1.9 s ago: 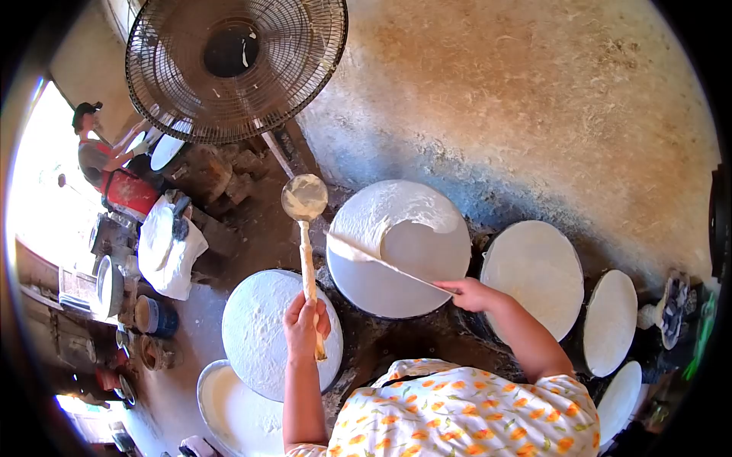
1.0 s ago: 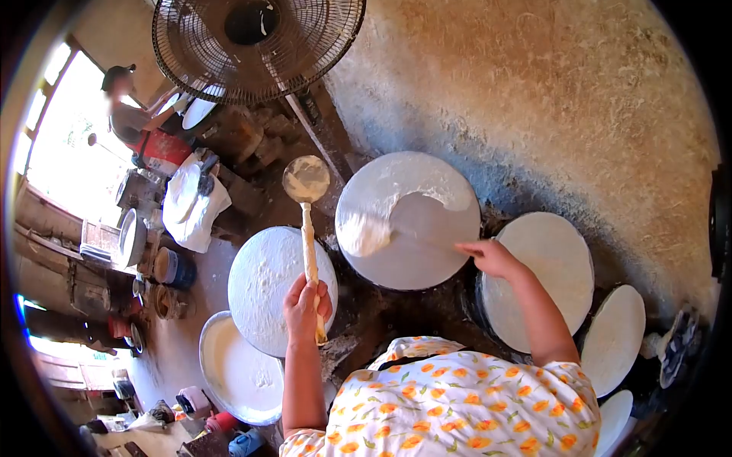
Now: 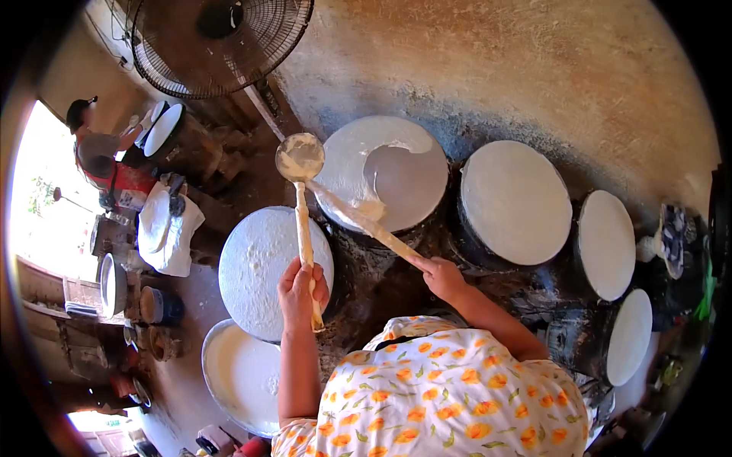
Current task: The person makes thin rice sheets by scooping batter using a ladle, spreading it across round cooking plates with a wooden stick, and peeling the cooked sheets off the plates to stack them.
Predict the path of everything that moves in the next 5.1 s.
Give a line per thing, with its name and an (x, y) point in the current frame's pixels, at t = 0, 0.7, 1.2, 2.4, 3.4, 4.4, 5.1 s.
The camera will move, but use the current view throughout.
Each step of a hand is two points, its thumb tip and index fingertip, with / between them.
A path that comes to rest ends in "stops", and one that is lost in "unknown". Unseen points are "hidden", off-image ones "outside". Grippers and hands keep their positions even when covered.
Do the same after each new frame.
long-handled ladle: (303, 219) (278, 257) (300, 233) (308, 226) (320, 236) (340, 249) (162, 323)
flat wooden spreading stick: (372, 227) (410, 239) (420, 248) (404, 173) (410, 189) (387, 231) (417, 224)
left hand: (306, 265)/(313, 267) (281, 299)/(290, 304) (301, 282)/(309, 285) (309, 277)/(316, 267) (319, 279)/(327, 290) (339, 271)/(346, 275) (197, 389)/(199, 361)
right hand: (426, 272)/(410, 256) (454, 299)/(439, 281) (465, 308)/(452, 293) (440, 236)/(432, 210) (439, 244)/(427, 218) (429, 279)/(414, 255) (447, 261)/(436, 237)

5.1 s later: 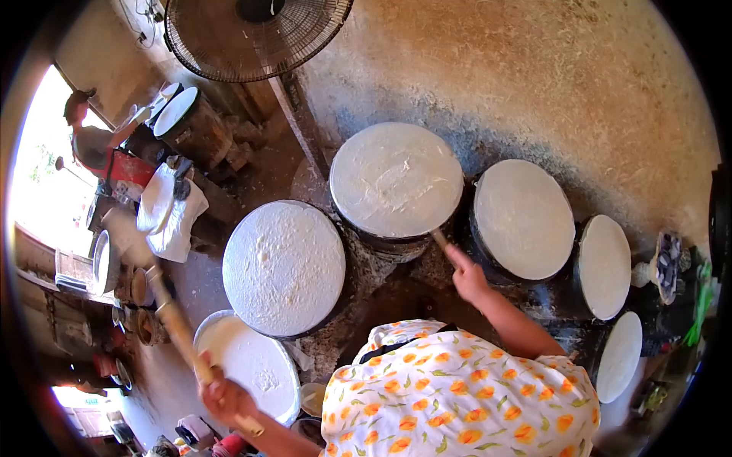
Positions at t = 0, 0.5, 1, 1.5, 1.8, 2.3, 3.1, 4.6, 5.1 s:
long-handled ladle: (168, 308) (239, 376) hidden hidden hidden hidden hidden hidden (282, 370)
flat wooden spreading stick: (432, 232) (429, 237) (470, 282) (580, 351) (592, 360) (601, 377) (596, 398) (593, 387) (517, 313)
thin round rice sheet: (604, 266) (604, 266) (604, 266) (604, 266) (604, 266) (604, 266) (664, 319) (562, 445) (562, 445)
left hand: (201, 381)/(205, 352) (243, 379)/(245, 377) (327, 340)/(327, 343) (498, 313)/(497, 309) (575, 255)/(571, 247) (586, 212)/(581, 214) (678, 304)/(678, 304) (520, 381)/(521, 368) (335, 391)/(345, 393)
right hand: (457, 270)/(449, 246) (442, 279)/(440, 253) (479, 357)/(485, 334) (552, 399)/(567, 385) (555, 412)/(572, 399) (559, 417)/(575, 410) (550, 431)/(565, 426) (553, 433)/(565, 424) (523, 381)/(527, 364)

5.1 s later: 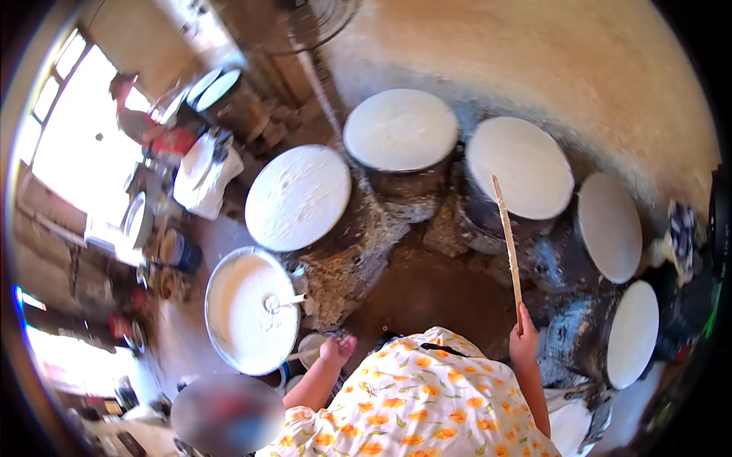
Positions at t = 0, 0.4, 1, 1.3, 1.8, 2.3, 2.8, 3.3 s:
long-handled ladle: (284, 302) (281, 304) (200, 304) (151, 319) (223, 345) (273, 219) (627, 178) (639, 239)
flat wooden spreading stick: (509, 246) (409, 218) (351, 221) (339, 227) (330, 241) (367, 222) (608, 217) (623, 286)
left hand: (331, 331)/(341, 335) (289, 299)/(291, 297) (210, 326)/(215, 318) (164, 350)/(169, 338) (234, 361)/(235, 361) (270, 261)/(268, 271) (593, 212)/(594, 216) (613, 248)/(614, 251)
right hand: (519, 328)/(523, 305) (447, 292)/(442, 269) (412, 274)/(398, 256) (406, 272)/(390, 257) (400, 281)/(381, 266) (429, 294)/(413, 273) (589, 298)/(605, 273) (587, 337)/(603, 321)

